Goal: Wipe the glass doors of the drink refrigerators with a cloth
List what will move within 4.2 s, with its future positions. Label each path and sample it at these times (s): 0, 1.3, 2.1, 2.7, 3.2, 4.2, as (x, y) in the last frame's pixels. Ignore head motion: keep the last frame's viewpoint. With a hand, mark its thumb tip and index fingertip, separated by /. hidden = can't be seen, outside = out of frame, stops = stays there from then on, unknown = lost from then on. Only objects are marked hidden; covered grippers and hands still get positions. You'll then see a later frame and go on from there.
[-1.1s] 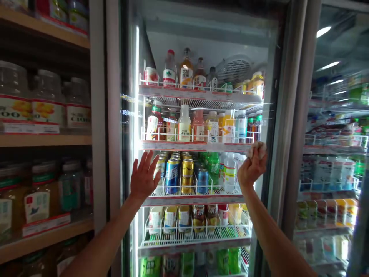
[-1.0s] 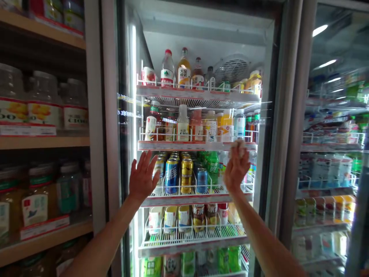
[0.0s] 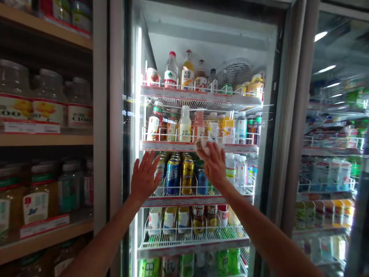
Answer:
crumpled white cloth: (205, 146) (213, 133) (196, 143) (261, 119) (263, 105) (251, 101)
right hand: (214, 158)/(206, 148) (214, 150)/(213, 135) (205, 155)/(198, 143) (247, 130)/(250, 117) (245, 120)/(247, 107) (239, 117)/(239, 103)

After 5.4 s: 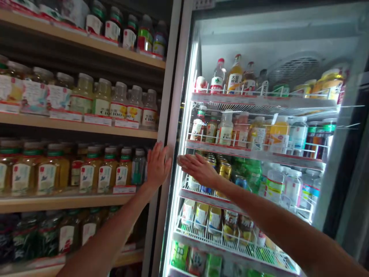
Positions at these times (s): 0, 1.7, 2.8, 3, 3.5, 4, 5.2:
crumpled white cloth: (181, 160) (327, 174) (252, 221) (271, 167) (250, 158) (239, 190) (228, 173)
left hand: (170, 159)/(169, 146) (231, 202)/(232, 188) (237, 213)/(240, 198) (230, 206)/(231, 190) (214, 198)/(215, 184) (246, 203)/(242, 186) (235, 177)/(232, 163)
right hand: (192, 166)/(181, 161) (316, 198)/(315, 181) (260, 229)/(250, 221) (269, 187)/(266, 174) (249, 180)/(245, 167) (261, 213)/(254, 202) (310, 193)/(320, 178)

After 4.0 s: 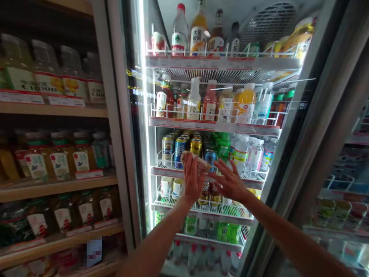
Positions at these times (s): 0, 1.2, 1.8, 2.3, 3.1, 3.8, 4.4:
crumpled white cloth: (195, 161) (183, 146) (168, 143) (166, 139) (231, 152) (179, 115) (151, 114)
left hand: (202, 171)/(196, 157) (192, 149)/(187, 135) (177, 146)/(171, 134) (176, 148)/(171, 135) (230, 166)/(239, 156) (187, 126)/(183, 113) (163, 118)/(154, 106)
right hand: (216, 179)/(208, 170) (261, 157)/(270, 142) (259, 157)/(269, 143) (260, 157)/(270, 143) (254, 156)/(266, 143) (255, 157)/(266, 144) (254, 160)/(265, 146)

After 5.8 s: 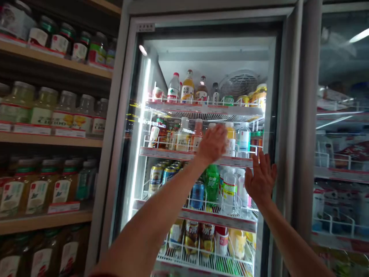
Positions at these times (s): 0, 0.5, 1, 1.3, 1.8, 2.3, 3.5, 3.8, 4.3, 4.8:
crumpled white cloth: (220, 132) (207, 130) (171, 123) (182, 127) (177, 149) (178, 159) (148, 175) (196, 186) (192, 199) (182, 196)
left hand: (227, 145)/(228, 131) (211, 141)/(214, 129) (175, 127)/(171, 116) (185, 139)/(188, 127) (183, 161)/(185, 148) (181, 171)/(185, 157) (159, 183)/(154, 170) (200, 204)/(205, 190) (190, 213)/(196, 201) (183, 211)/(188, 198)
right hand: (247, 168)/(254, 153) (238, 151)/(246, 136) (233, 144)/(238, 130) (233, 145)/(238, 131) (233, 146)/(238, 132) (233, 147)/(238, 133) (246, 188)/(250, 174) (211, 193)/(212, 179) stops

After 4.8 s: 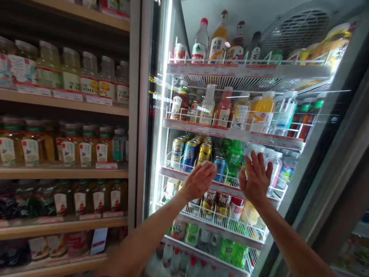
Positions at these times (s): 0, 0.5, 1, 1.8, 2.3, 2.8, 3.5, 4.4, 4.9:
crumpled white cloth: (208, 168) (205, 156) (209, 145) (176, 126) (171, 120) (180, 107) (196, 101) (207, 86) (242, 92)
left hand: (208, 181)/(215, 170) (206, 170)/(213, 159) (213, 162)/(220, 149) (185, 133)/(181, 120) (184, 128)/(180, 115) (192, 121)/(191, 107) (203, 111)/(203, 96) (210, 94)/(212, 79) (238, 104)/(246, 91)
right hand: (241, 171)/(246, 156) (242, 171)/(247, 157) (242, 171)/(247, 158) (243, 172)/(248, 158) (243, 171)/(248, 157) (259, 155)/(270, 138) (262, 153)/(270, 137) stops

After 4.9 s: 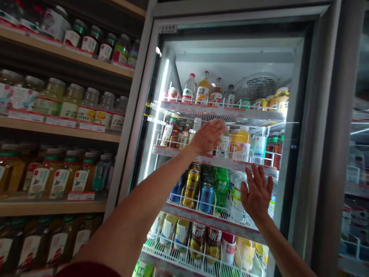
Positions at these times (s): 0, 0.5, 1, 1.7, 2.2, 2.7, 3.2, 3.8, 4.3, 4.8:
crumpled white cloth: (220, 129) (201, 125) (248, 122) (295, 146) (285, 154) (282, 165) (266, 172) (276, 187) (263, 193) (245, 201)
left hand: (218, 138)/(224, 128) (198, 134)/(198, 120) (186, 143)/(181, 128) unknown
right hand: (243, 182)/(247, 168) (203, 155)/(201, 138) (243, 134)/(244, 121) (278, 154)/(291, 142) (270, 164)/(281, 152) (267, 176)/(276, 163) (256, 186)/(261, 171) (259, 197)/(266, 183) (251, 206)/(256, 192) (239, 219)/(240, 204)

